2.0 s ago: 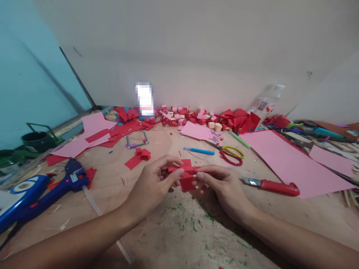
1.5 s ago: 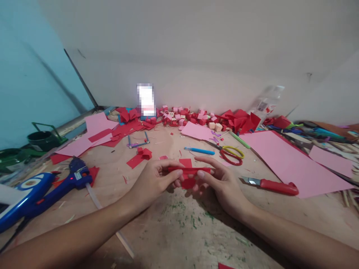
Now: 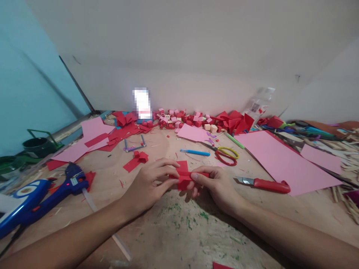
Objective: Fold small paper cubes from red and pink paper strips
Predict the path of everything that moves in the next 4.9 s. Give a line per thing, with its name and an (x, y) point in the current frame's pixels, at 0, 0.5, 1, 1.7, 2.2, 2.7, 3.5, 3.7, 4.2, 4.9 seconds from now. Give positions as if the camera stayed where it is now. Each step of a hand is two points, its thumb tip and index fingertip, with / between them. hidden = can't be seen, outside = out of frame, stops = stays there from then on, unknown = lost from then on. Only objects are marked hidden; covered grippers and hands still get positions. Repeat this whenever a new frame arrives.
red paper strip: (186, 177) (186, 177) (185, 170) (182, 171) (183, 171) (183, 173) (182, 171) (183, 173) (185, 178) (183, 181)
left hand: (177, 177)/(179, 182) (179, 180)/(181, 183) (175, 173)/(176, 174) (176, 172)/(175, 171) (177, 174)/(176, 173) (178, 176)/(178, 175) (178, 176)/(178, 179) (178, 177)/(179, 180) (179, 180)/(184, 182) (180, 180)/(185, 184)
right hand: (189, 174)/(187, 181) (189, 174)/(188, 181) (192, 177)/(197, 164) (191, 174)/(187, 172) (191, 174)/(187, 171) (189, 175)/(185, 174) (189, 175)/(186, 160) (187, 177)/(182, 167) (187, 175)/(182, 181) (184, 180)/(178, 181)

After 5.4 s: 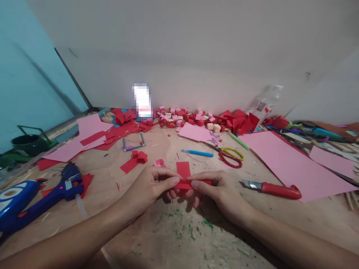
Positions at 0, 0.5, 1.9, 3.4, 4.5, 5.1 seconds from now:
left hand: (183, 181)/(183, 186) (181, 187)/(185, 184) (182, 185)/(185, 193) (182, 180)/(183, 186) (183, 181)/(183, 195) (180, 186)/(181, 190)
right hand: (189, 183)/(181, 183) (191, 179)/(187, 182) (184, 192)/(178, 192) (188, 183)/(185, 187) (189, 186)/(186, 183) (193, 179)/(191, 176)

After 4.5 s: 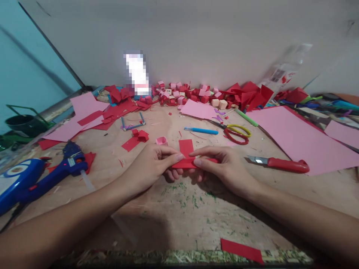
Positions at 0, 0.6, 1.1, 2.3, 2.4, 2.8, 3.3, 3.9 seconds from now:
red paper strip: (190, 163) (190, 157) (189, 156) (184, 149) (183, 148) (185, 152) (187, 155) (185, 160)
left hand: (185, 157)/(185, 170) (182, 161)/(183, 165) (182, 158)/(184, 163) (181, 154)/(182, 156) (181, 153)/(181, 155) (187, 159)/(188, 158) (187, 158)/(186, 163) (187, 161)/(188, 163)
right hand: (192, 161)/(189, 159) (196, 154)/(193, 152) (195, 160)/(195, 160) (198, 157)/(204, 142) (200, 154)/(211, 138) (198, 156)/(201, 156) (196, 159)/(198, 160) (194, 161)/(196, 152)

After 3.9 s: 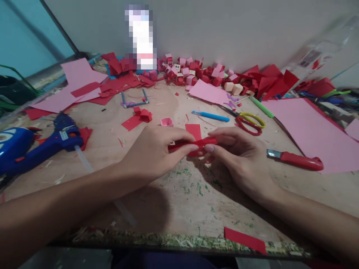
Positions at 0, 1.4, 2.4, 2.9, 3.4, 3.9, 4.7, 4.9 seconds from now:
left hand: (196, 146)/(197, 148) (195, 150)/(194, 162) (193, 151)/(186, 167) (192, 149)/(183, 166) (188, 146)/(178, 164) (195, 148)/(193, 164) (197, 146)/(196, 165) (195, 149)/(198, 161)
right hand: (204, 146)/(208, 136) (197, 149)/(198, 156) (201, 145)/(201, 153) (199, 145)/(198, 155) (205, 142)/(202, 159) (199, 146)/(194, 150) (199, 148)/(202, 151) (200, 146)/(204, 150)

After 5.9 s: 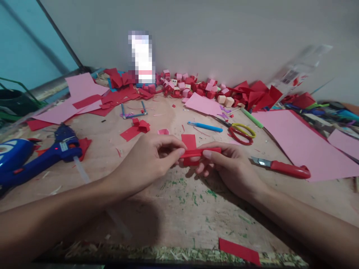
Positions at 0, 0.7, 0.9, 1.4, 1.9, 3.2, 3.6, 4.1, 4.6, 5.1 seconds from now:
red paper strip: (194, 154) (193, 159) (191, 161) (192, 159) (190, 156) (194, 151) (199, 151) (200, 161) (194, 162) (199, 159)
left hand: (186, 151)/(189, 157) (195, 160)/(191, 165) (196, 159)/(191, 166) (193, 160)/(189, 168) (183, 153)/(187, 153) (185, 155)/(185, 155) (194, 167)/(189, 170) (188, 157)/(192, 148) (190, 163)/(189, 166) (186, 155)/(186, 158)
right hand: (199, 152)/(194, 152) (197, 159)/(188, 155) (197, 160)/(188, 155) (194, 158)/(187, 158) (195, 155)/(194, 155) (200, 152)/(197, 152) (198, 149)/(198, 156) (196, 159)/(197, 165) (191, 163)/(194, 177) (190, 167)/(185, 159)

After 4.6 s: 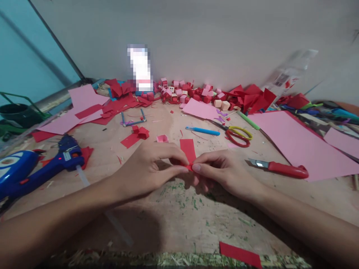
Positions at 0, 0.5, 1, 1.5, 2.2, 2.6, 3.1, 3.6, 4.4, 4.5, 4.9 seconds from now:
red paper strip: (192, 167) (197, 164) (196, 160) (193, 164) (191, 165) (190, 167) (190, 167) (190, 168) stops
left hand: (188, 168)/(188, 171) (184, 160)/(185, 163) (183, 158)/(182, 156) (187, 164)/(189, 167) (185, 165)/(186, 174) (186, 165)/(187, 175) (188, 170)/(190, 169) (187, 169)/(188, 172) (186, 170)/(188, 173) stops
right hand: (188, 168)/(193, 181) (188, 172)/(184, 164) (191, 165)/(181, 161) (192, 167)/(181, 169) (191, 168)/(189, 178) (191, 170)/(188, 179) (191, 166)/(196, 184) (190, 168)/(195, 184) (192, 172)/(194, 186) (190, 174)/(191, 183) (192, 174)/(193, 187)

